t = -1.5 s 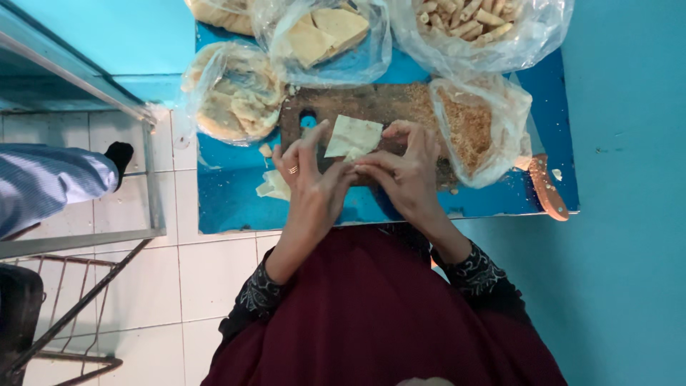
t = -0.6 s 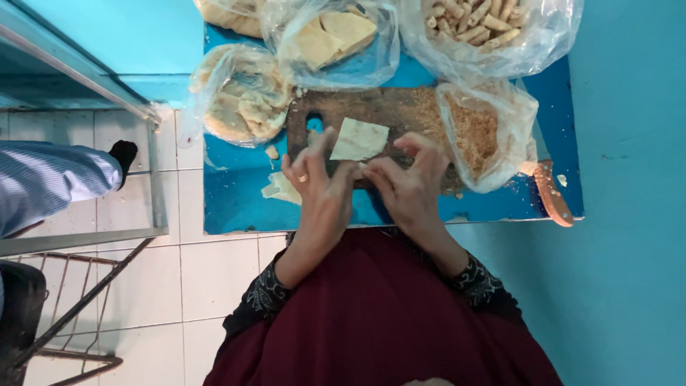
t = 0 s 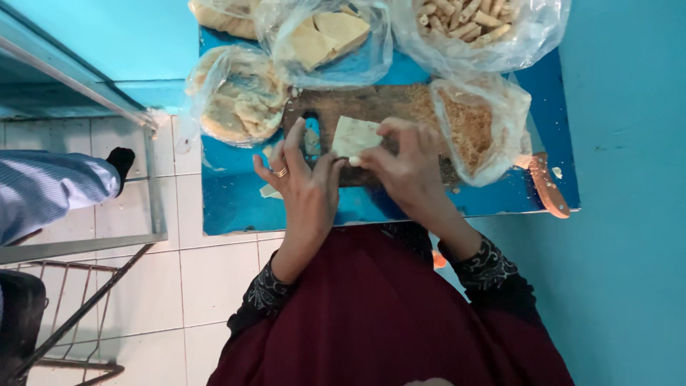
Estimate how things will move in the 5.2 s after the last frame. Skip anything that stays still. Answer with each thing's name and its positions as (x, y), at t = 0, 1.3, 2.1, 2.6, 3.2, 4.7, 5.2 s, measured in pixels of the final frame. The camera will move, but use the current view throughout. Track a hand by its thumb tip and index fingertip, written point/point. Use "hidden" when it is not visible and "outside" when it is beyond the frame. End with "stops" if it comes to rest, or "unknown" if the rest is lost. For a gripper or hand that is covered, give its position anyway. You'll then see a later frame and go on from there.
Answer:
pale pastry wrapper: (356, 137) (356, 137) (356, 137) (356, 137) (360, 152) (352, 144) (354, 152)
left hand: (342, 163)/(334, 154) (339, 152)/(337, 144) (338, 151)/(334, 142) (340, 149)/(336, 142) (347, 161)/(342, 149) (345, 154)/(341, 147) (347, 163)/(342, 154)
right hand: (365, 168)/(366, 157) (484, 144)/(475, 118) (355, 149)/(352, 137) (374, 132)/(376, 111) (376, 152)/(384, 123) (360, 155)/(364, 146) (360, 166)/(365, 156)

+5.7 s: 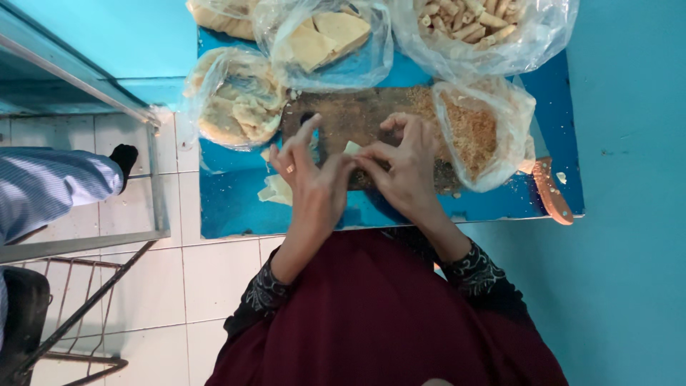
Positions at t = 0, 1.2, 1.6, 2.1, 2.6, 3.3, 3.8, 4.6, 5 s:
pale pastry wrapper: (352, 150) (349, 139) (370, 119) hidden hidden hidden hidden hidden hidden
pale pastry wrapper: (275, 191) (297, 188) (306, 190) (326, 176) (339, 173) (351, 171) (347, 173) (299, 187) (338, 183)
thin torn pastry wrapper: hidden hidden hidden hidden hidden hidden (353, 162) (345, 126) (350, 137)
left hand: (352, 164)/(346, 157) (280, 185)/(267, 174) (288, 190)/(281, 187) (311, 173)/(304, 152) (302, 175)/(287, 150) (341, 170)/(338, 162) (327, 178)/(326, 163) (287, 182)/(288, 165) (319, 180)/(316, 165)
right hand: (355, 164)/(361, 156) (361, 147)/(359, 138) (380, 125)/(377, 115) unknown

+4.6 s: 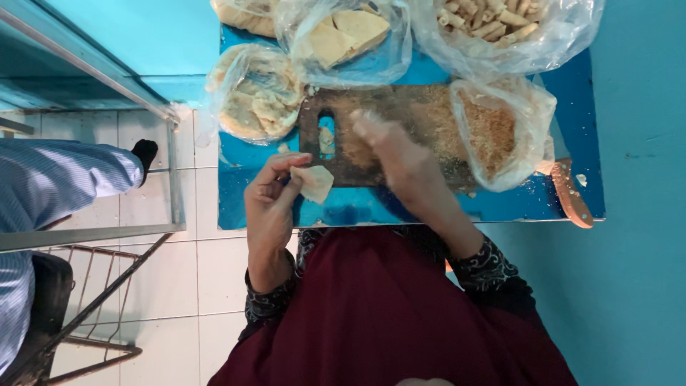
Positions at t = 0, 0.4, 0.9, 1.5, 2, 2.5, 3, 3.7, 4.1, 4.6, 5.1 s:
pale pastry wrapper: (314, 182) (353, 179) (376, 156) (371, 149) stops
left hand: (302, 178)/(304, 160) (334, 176)/(331, 161) (361, 163)/(356, 139) (362, 165)/(365, 153) (373, 167)/(374, 150) (376, 168)/(376, 154) (377, 166)/(376, 154) (374, 163)/(375, 151) (371, 164)/(373, 149) (369, 168)/(370, 148) (365, 170)/(370, 149)
right hand: (384, 142)/(379, 117) (370, 187)/(384, 125) (382, 156)/(392, 108) (400, 131)/(388, 93) (293, 87)/(268, 74) (311, 91)/(286, 99) (326, 103)/(296, 107) (320, 106)/(302, 118) (331, 99)/(295, 110) (409, 109)/(368, 120) (407, 142)/(394, 127)

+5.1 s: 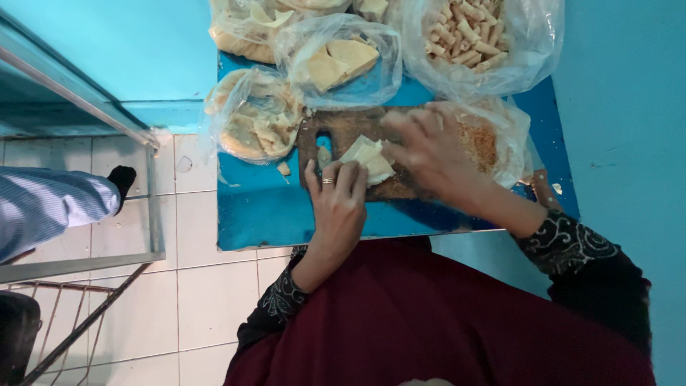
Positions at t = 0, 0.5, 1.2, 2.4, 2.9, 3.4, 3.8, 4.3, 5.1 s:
small bit of pale dough: (356, 124) (354, 115) (266, 68) hidden hidden hidden hidden hidden hidden
left hand: (358, 187)/(363, 167) (362, 187)/(364, 165) (363, 185)/(363, 164) (332, 180)/(325, 173) (339, 180)/(336, 180) (348, 184)/(344, 181) (355, 184)/(358, 171) stops
right hand: (397, 159)/(385, 146) (378, 130)/(357, 116) (285, 60)/(262, 67) (473, 172)/(479, 145) (405, 165)/(423, 146) (396, 171)/(401, 146) (382, 179)/(390, 153) (385, 177)/(395, 153) (379, 177)/(379, 162)

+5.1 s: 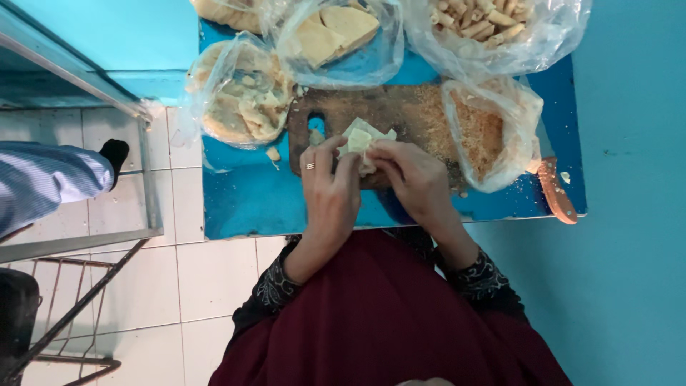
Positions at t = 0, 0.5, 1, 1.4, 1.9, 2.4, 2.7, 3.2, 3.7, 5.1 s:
pale pastry wrapper: (361, 148) (360, 148) (366, 149) (359, 146) (358, 146) (359, 145) (359, 145) (361, 147) (357, 133) (359, 129)
left hand: (354, 164)/(355, 154) (354, 166)/(356, 157) (353, 166)/(356, 155) (355, 161)/(355, 157) (356, 164)/(353, 156) (352, 166)/(358, 154) (355, 160)/(353, 155) (347, 174)/(348, 160) (351, 147)/(341, 137) (349, 143)/(346, 133)
right hand: (376, 161)/(377, 146) (376, 159)/(377, 142) (402, 154)/(393, 140) (369, 161)/(372, 148) (368, 160)/(376, 146) (376, 160)/(391, 143) (371, 162)/(383, 143) (368, 172)/(369, 153) (365, 146)/(366, 139) (357, 146)/(361, 137)

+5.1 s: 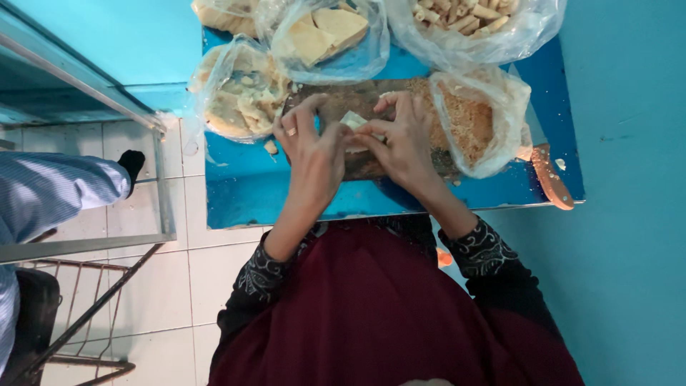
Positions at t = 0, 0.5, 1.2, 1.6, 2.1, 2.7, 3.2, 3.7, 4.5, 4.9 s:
pale pastry wrapper: (353, 122) (351, 122) (347, 118) (354, 103) (377, 134) hidden hidden hidden hidden hidden
left hand: (345, 139)/(342, 129) (345, 137)/(342, 129) (313, 136)/(304, 117) (331, 143)/(318, 131) (330, 145)/(315, 129) (326, 146)/(320, 146) (328, 144)/(321, 143) (337, 143)/(331, 141) (351, 139)/(352, 132) (350, 141)/(346, 136)
right hand: (354, 142)/(358, 134) (356, 135)/(362, 127) (353, 95)/(364, 90) (357, 111)/(355, 95) (387, 134)/(377, 116) (480, 136)/(476, 110) (471, 139)/(485, 123) (359, 150)/(350, 133) (375, 135)/(381, 107) (366, 146)/(361, 125)

